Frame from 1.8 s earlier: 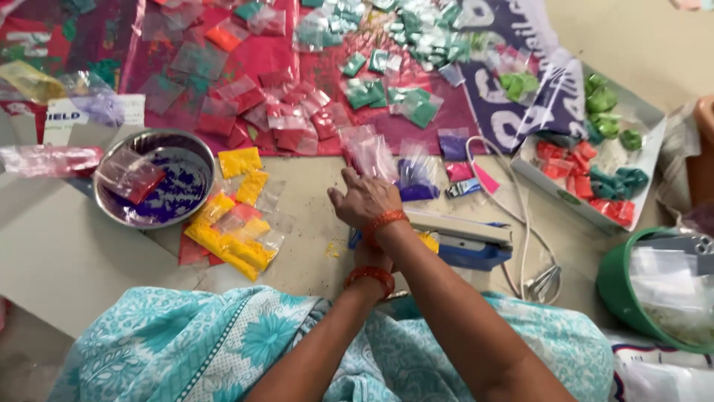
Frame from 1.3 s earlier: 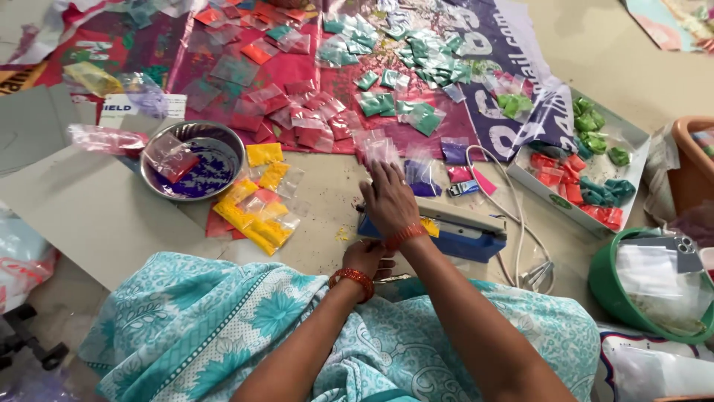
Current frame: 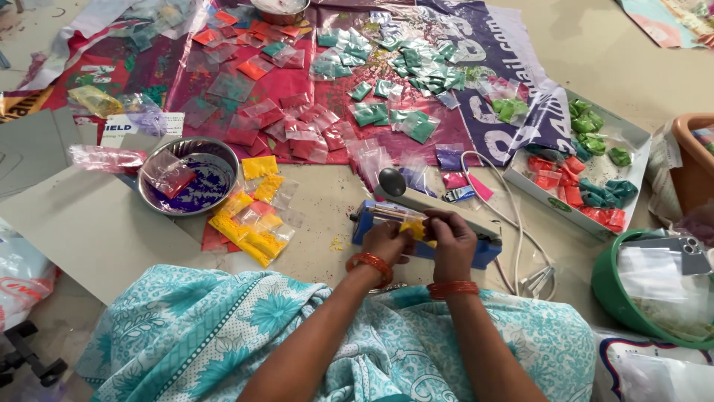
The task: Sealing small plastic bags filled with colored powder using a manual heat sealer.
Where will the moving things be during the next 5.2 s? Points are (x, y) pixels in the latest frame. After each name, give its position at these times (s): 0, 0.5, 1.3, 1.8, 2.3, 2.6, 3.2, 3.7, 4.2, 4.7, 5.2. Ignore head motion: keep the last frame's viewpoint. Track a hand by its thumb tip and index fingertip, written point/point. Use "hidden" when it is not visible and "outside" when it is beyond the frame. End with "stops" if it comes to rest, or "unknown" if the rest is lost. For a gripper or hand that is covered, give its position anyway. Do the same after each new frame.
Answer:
blue manual heat sealer: (431, 219) (431, 219) (431, 219) (431, 219) (431, 219) (431, 219) (431, 219) (431, 219) (431, 219) (428, 229) (435, 237)
yellow powder packet: (416, 229) (278, 238) (254, 245) stops
stack of magenta powder packets: (369, 160) (369, 160) (369, 160) (391, 181) (328, 208) (347, 255) (337, 242) stops
magenta powder packet: hidden hidden hidden hidden hidden hidden (350, 246) (393, 241) (409, 235) (415, 236) (422, 238)
left hand: (410, 229)/(413, 231) (270, 216)/(251, 202) (351, 142)/(335, 152) (386, 203)/(380, 184) (314, 206)/(310, 204) (338, 252)/(331, 244) (344, 275)/(331, 267) (388, 225)/(386, 230) (398, 225)/(396, 232) (405, 230)/(397, 236) (400, 241)/(398, 242)
right hand: (437, 221)/(430, 213) (442, 207)/(370, 208) (360, 307)/(361, 286) (358, 307)/(357, 288) (360, 302)/(360, 282) (371, 289)/(383, 282) (368, 274)/(375, 266) (410, 234)/(411, 238) (424, 227)/(427, 233) (341, 172)/(355, 145) (331, 194)/(353, 176)

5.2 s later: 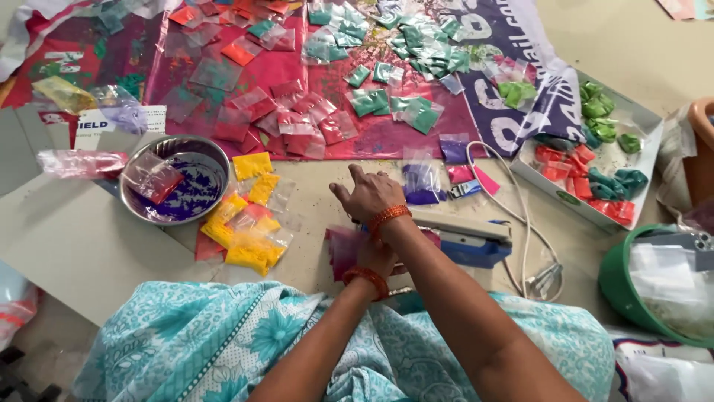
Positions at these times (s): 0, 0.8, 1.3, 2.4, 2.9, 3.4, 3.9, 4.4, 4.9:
blue manual heat sealer: (444, 236) (430, 218) (430, 218) (430, 218) (430, 218) (430, 218) (438, 232) (436, 222) (432, 218)
magenta powder packet: (431, 237) (409, 234) (417, 235) (294, 180) stops
magenta powder packet: hidden hidden hidden (383, 238) (403, 229) (418, 227) (428, 233) (425, 220) (404, 222)
left hand: (404, 236)/(401, 237) (381, 225)/(392, 231) (402, 226)/(403, 229) (359, 220)/(347, 219) (393, 211)/(385, 219) (406, 221)/(404, 227) (395, 224)/(393, 222) (392, 245)/(392, 246) (380, 221)/(394, 232)
right hand: (332, 190)/(354, 168) (409, 242)/(423, 219) (434, 232)/(440, 230) (401, 233)/(402, 234) (419, 220)/(420, 225) (440, 201)/(447, 205) (324, 180)/(340, 159) (356, 181)/(368, 154) (408, 234)/(417, 215)

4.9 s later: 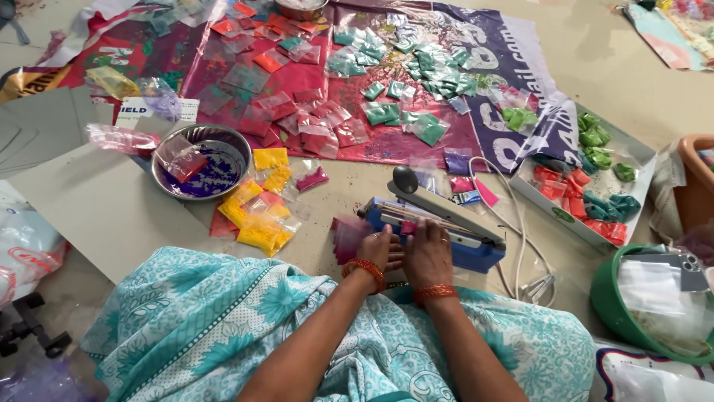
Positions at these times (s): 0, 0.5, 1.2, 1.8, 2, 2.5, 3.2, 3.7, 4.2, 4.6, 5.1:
magenta powder packet: (408, 228) (392, 232) (318, 173) (301, 172) stops
magenta powder packet: hidden hidden hidden (369, 251) (402, 242) (418, 233) (436, 246) (425, 232) (414, 229) (401, 231) (422, 250)
left hand: (386, 225)/(398, 237) (374, 214)/(391, 235) (315, 176)/(316, 185) (358, 248)/(351, 245) (394, 221)/(386, 222) (408, 224)/(400, 227) (407, 240)/(403, 239) (397, 236)/(398, 241) (385, 227)/(394, 236) (378, 216)/(392, 232) (360, 225)/(362, 227)
right hand: (411, 236)/(421, 219) (392, 240)/(405, 216) (387, 262)/(395, 266) (385, 252)/(387, 253) (419, 235)/(418, 240) (431, 226)/(436, 233) (345, 181)/(357, 165) (349, 173)/(365, 163) (428, 239)/(430, 221) (399, 236)/(408, 215) (429, 251)/(435, 255)

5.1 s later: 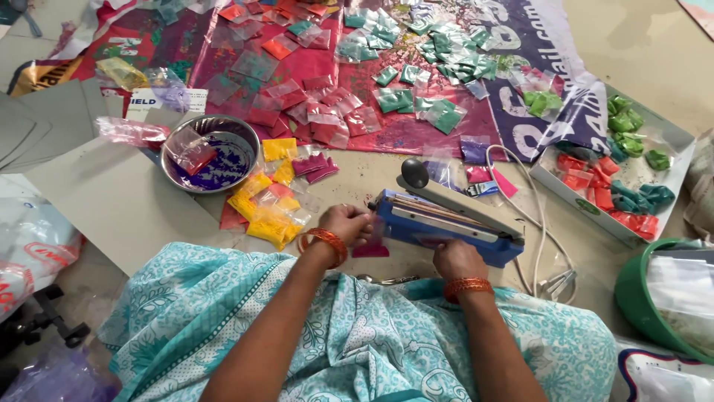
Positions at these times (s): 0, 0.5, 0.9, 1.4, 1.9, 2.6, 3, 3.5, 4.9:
magenta powder packet: (433, 241) (442, 253) (424, 249) (397, 268) (404, 254) (289, 168) stops
magenta powder packet: hidden hidden hidden (364, 223) (366, 225) (420, 238) (426, 228) (411, 224) (418, 223)
left hand: (368, 216)/(371, 218) (439, 256)/(431, 243) (421, 250)/(420, 245) (364, 244)/(359, 240) (368, 249)/(362, 243) (411, 220)/(405, 223) (420, 217)/(415, 226) (421, 221)/(422, 224) (397, 213)/(412, 226)
right hand: (441, 243)/(447, 247) (461, 248)/(469, 239) (435, 248)/(433, 245) (411, 273)/(428, 257) (415, 264)/(415, 260) (433, 231)/(434, 234) (438, 218)/(442, 224) (378, 158)/(397, 137) (421, 230)/(434, 212)

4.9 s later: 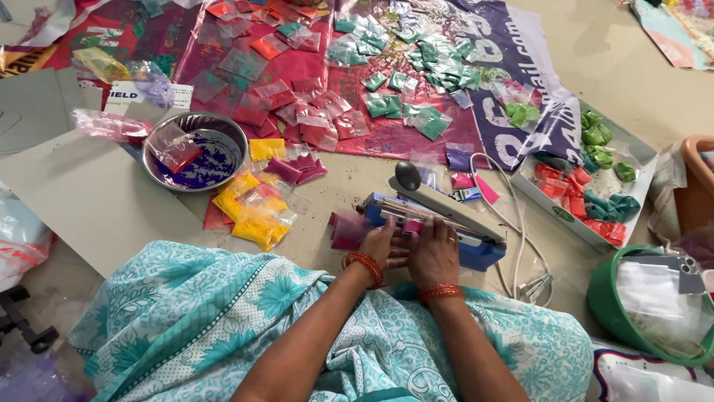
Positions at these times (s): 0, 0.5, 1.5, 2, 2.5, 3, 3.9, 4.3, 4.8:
magenta powder packet: (412, 227) (425, 228) (286, 175) stops
magenta powder packet: hidden hidden (366, 235) (412, 236) (423, 228) (437, 229) (416, 228) (397, 219) (412, 225)
left hand: (390, 216)/(404, 230) (416, 226)/(417, 231) (349, 243)/(344, 239) (395, 213)/(388, 215) (412, 222)/(409, 228) (411, 239)/(409, 238) (395, 223)/(392, 229) (382, 204)/(389, 225) (400, 207)/(405, 222)
right hand: (415, 234)/(427, 217) (441, 236)/(447, 236) (374, 257)/(377, 251) (425, 223)/(426, 227) (454, 221)/(459, 225) (342, 166)/(364, 146) (428, 230)/(436, 211) (395, 226)/(406, 206) (416, 229)/(429, 214)

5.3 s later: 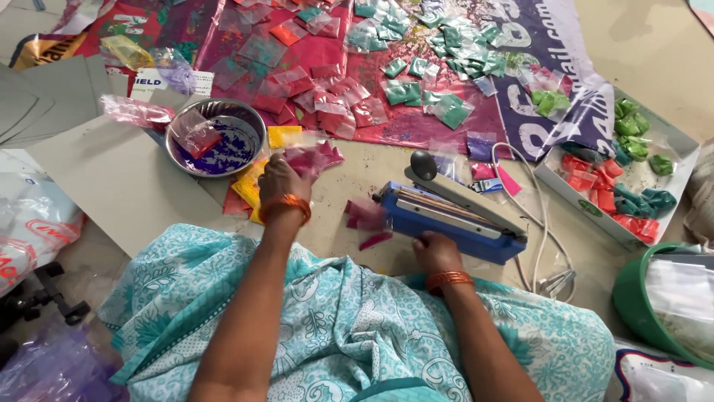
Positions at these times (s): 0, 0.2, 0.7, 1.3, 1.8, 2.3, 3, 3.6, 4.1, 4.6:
blue manual heat sealer: (454, 214) (454, 214) (454, 214) (454, 214) (465, 225) (455, 221) (450, 212) stops
magenta powder packet: (301, 160) (279, 147) (279, 147) (279, 147) (279, 147) (279, 147) (279, 147) (279, 147) (279, 147) hidden
magenta powder packet: hidden (371, 214) (412, 228) (416, 222) (450, 237) (445, 223) (416, 216) (443, 221) (295, 180) (277, 142)
left hand: (319, 168)/(291, 168) (373, 243)/(363, 222) (406, 207)/(396, 213) (424, 218)/(424, 223) (425, 240)/(419, 224) (409, 231)/(414, 234) (394, 200)/(410, 217) (438, 221)/(434, 227) (330, 192)/(321, 194) (384, 214)/(381, 213)
right hand: (415, 240)/(420, 240) (406, 242)/(410, 234) (428, 222)/(428, 227) (423, 174)/(439, 170) (356, 171)/(376, 160) (390, 192)/(408, 158) (418, 220)/(432, 205) (465, 227)/(471, 237) (401, 245)/(406, 241) (409, 225)/(408, 227)

